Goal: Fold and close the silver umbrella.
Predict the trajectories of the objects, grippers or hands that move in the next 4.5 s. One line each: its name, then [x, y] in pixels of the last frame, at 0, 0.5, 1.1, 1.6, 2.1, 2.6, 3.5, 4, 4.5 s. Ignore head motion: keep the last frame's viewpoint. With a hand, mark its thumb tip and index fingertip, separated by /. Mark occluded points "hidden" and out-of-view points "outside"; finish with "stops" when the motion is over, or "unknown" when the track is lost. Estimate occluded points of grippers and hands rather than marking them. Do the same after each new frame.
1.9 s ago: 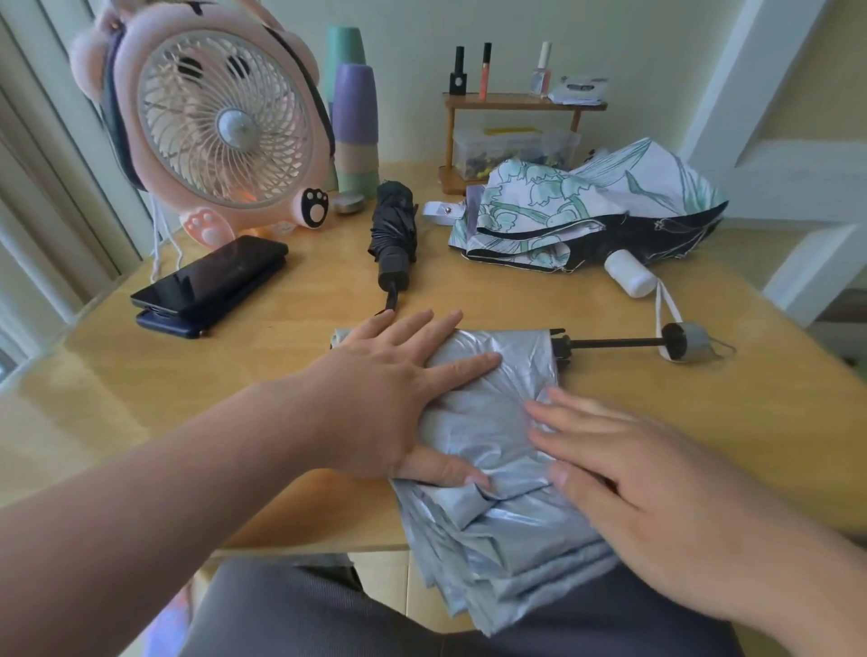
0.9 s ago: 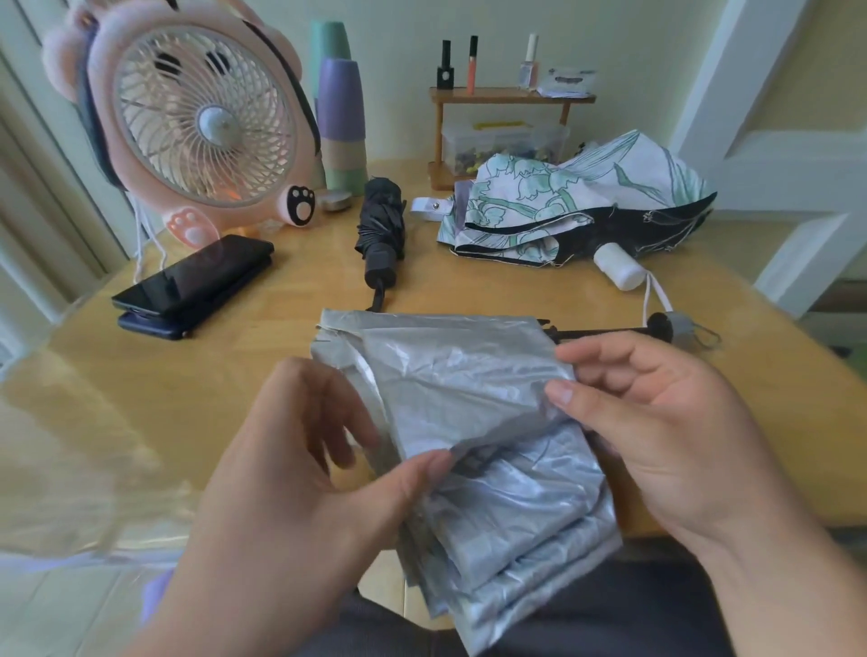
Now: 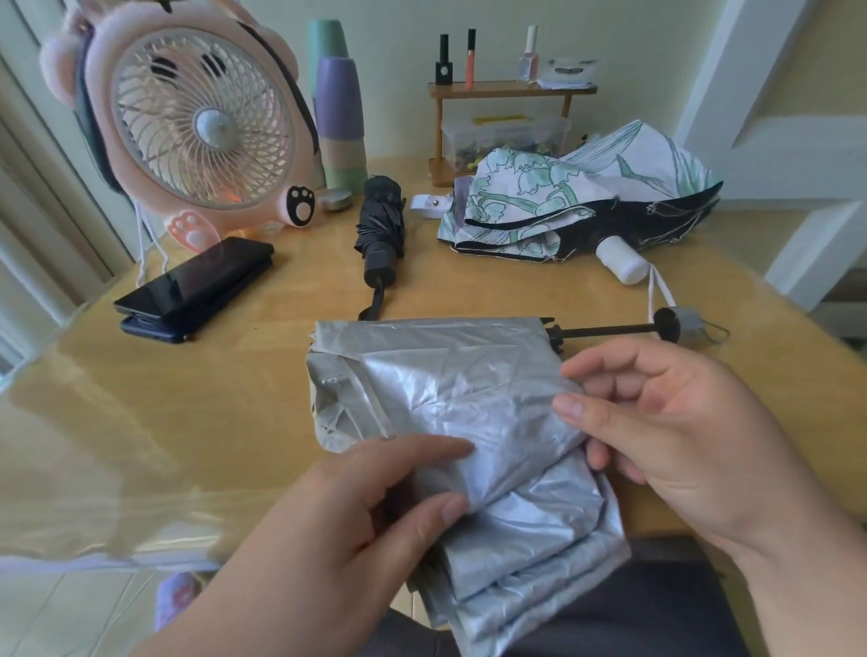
silver folding umbrella: [474, 413] [466, 414] [471, 412] [482, 415] [475, 411] [473, 383] [462, 260] [462, 127] [458, 301]
left hand: [476, 510]/[481, 457] [462, 528]/[462, 491] [473, 322]/[468, 298] [488, 386]/[451, 336] [422, 361]/[422, 344] [429, 359]/[415, 342] [443, 249]/[422, 232] [417, 176]/[428, 179] [399, 375]/[399, 344]
right hand: [563, 410]/[561, 376] [556, 439]/[538, 402] [544, 457]/[516, 441] [483, 319]/[476, 290] [469, 373]/[485, 351] [542, 343]/[455, 308] [539, 222]/[536, 218] [511, 206]/[533, 184] [484, 343]/[499, 319]

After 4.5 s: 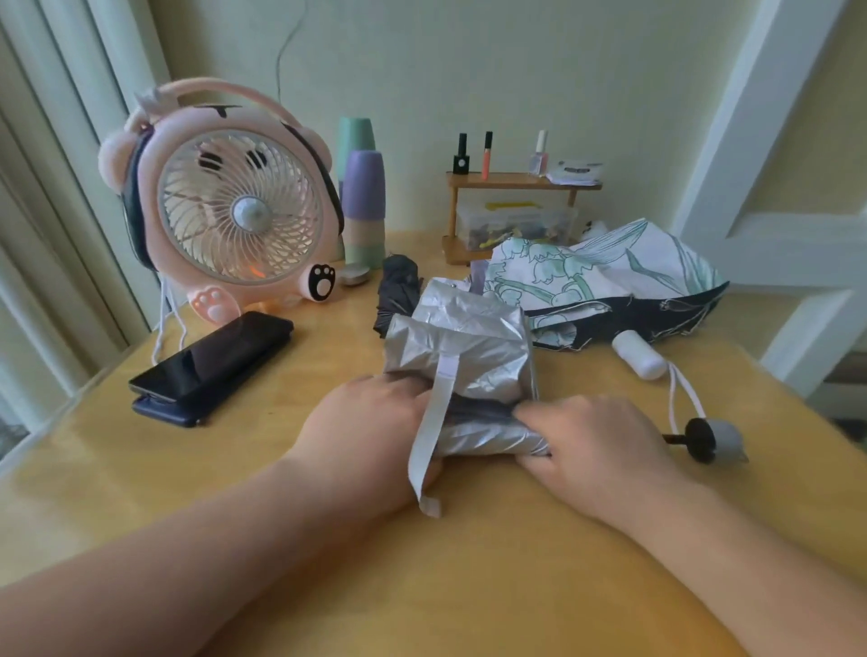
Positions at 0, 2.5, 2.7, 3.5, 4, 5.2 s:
silver folding umbrella: [481, 400] [439, 376] [435, 354] [453, 376] [480, 363] [489, 359]
right hand: [508, 445]/[522, 419] [433, 413]/[457, 386] [422, 375]/[431, 363] [428, 400]/[464, 393] [460, 373]/[486, 377] [481, 381]/[510, 379]

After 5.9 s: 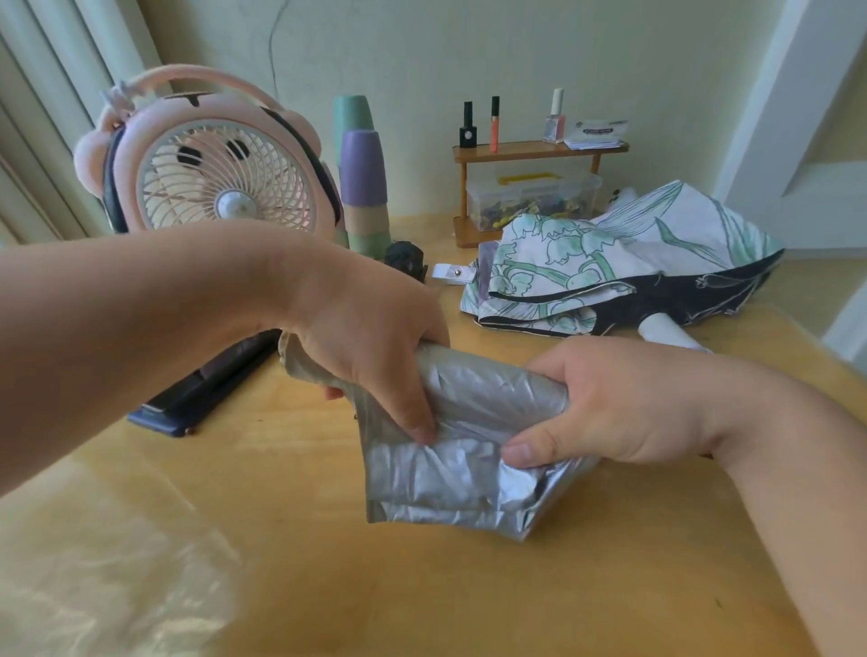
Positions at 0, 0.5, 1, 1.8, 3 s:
silver folding umbrella: [471, 406] [473, 376] [509, 383] [485, 418] [474, 441]
right hand: [495, 459]/[501, 443] [486, 417]/[544, 391] [488, 435]/[545, 426] [524, 458]/[559, 436] [503, 468]/[554, 445]

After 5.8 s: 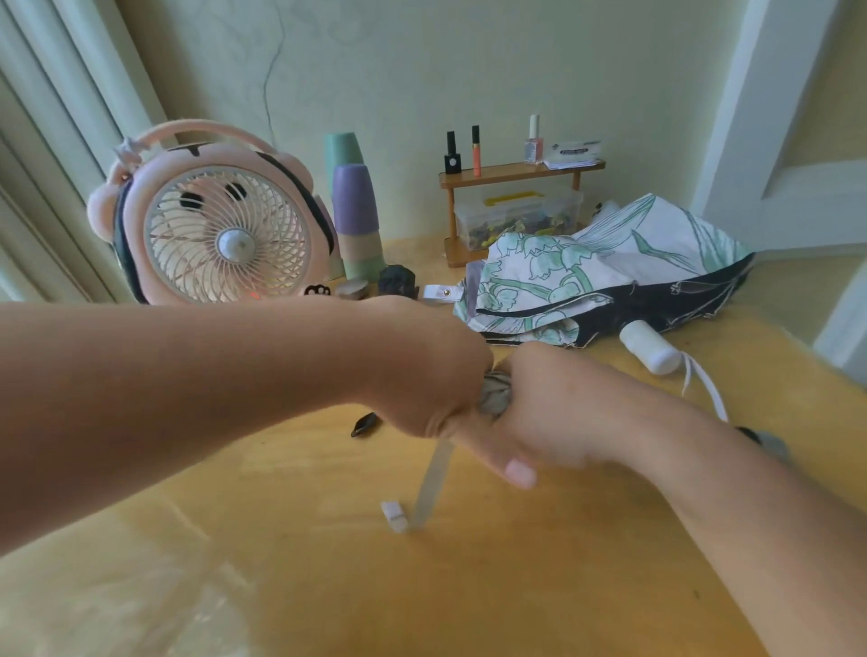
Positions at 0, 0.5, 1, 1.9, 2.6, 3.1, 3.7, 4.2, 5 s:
silver folding umbrella: [494, 393] [478, 409] [462, 426] [423, 376] [410, 374] [410, 366] [392, 347] [418, 363] [417, 360]

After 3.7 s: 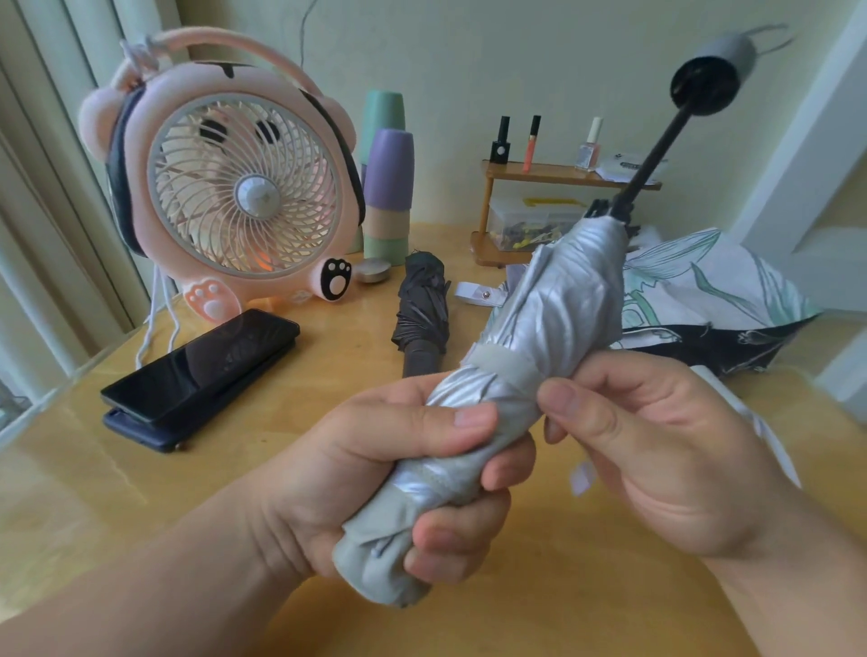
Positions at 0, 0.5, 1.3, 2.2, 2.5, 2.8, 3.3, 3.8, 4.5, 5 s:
silver folding umbrella: [508, 379] [494, 389] [508, 390] [480, 397] [481, 411] [485, 427] [488, 433] [488, 436] [502, 459] [494, 469]
left hand: [523, 421]/[546, 456] [524, 439]/[483, 411] [536, 419]/[531, 479] [500, 456]/[527, 465] [493, 456]/[518, 464] [498, 459]/[512, 448] [487, 457]/[513, 467] [492, 459]/[513, 475] [524, 414]/[562, 519] [539, 449]/[544, 475]
right hand: [575, 395]/[553, 440] [501, 389]/[504, 427] [518, 402]/[523, 437] [518, 397]/[528, 450] [519, 398]/[518, 442] [522, 421]/[532, 466] [505, 427]/[513, 473] [502, 437]/[510, 480] [507, 434]/[495, 440] [565, 344]/[525, 346]

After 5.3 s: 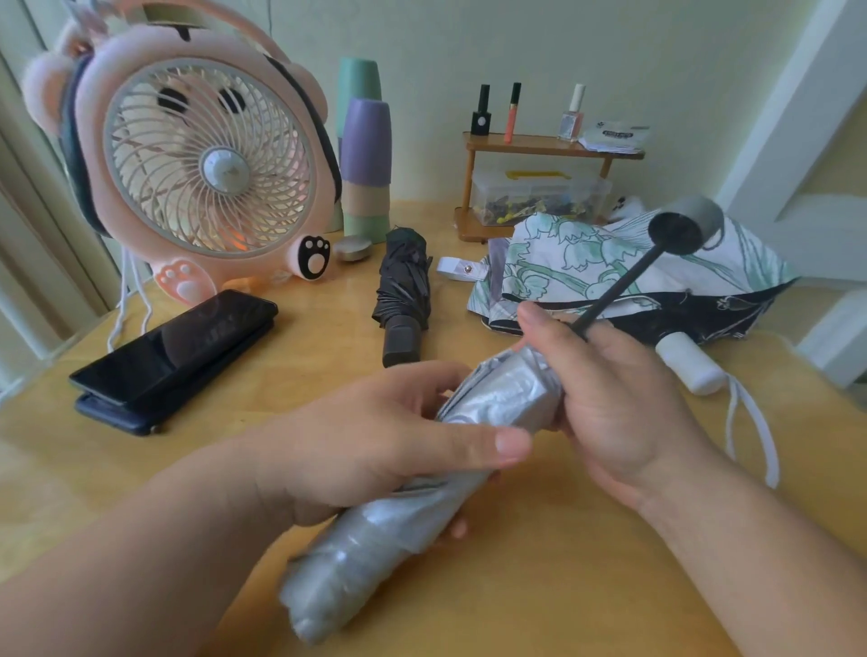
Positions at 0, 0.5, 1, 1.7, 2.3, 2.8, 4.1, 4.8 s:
silver folding umbrella: [461, 440] [451, 466] [511, 334] [571, 332] [581, 345] [548, 331] [589, 364] [409, 343]
left hand: [522, 447]/[501, 442] [517, 420]/[521, 422] [652, 223]/[586, 269] [702, 253]/[681, 278] [695, 204]/[639, 241] [637, 205]/[610, 226] [528, 478]/[535, 397] [393, 272]/[419, 304]
right hand: [520, 307]/[510, 351] [601, 277]/[598, 285] unknown

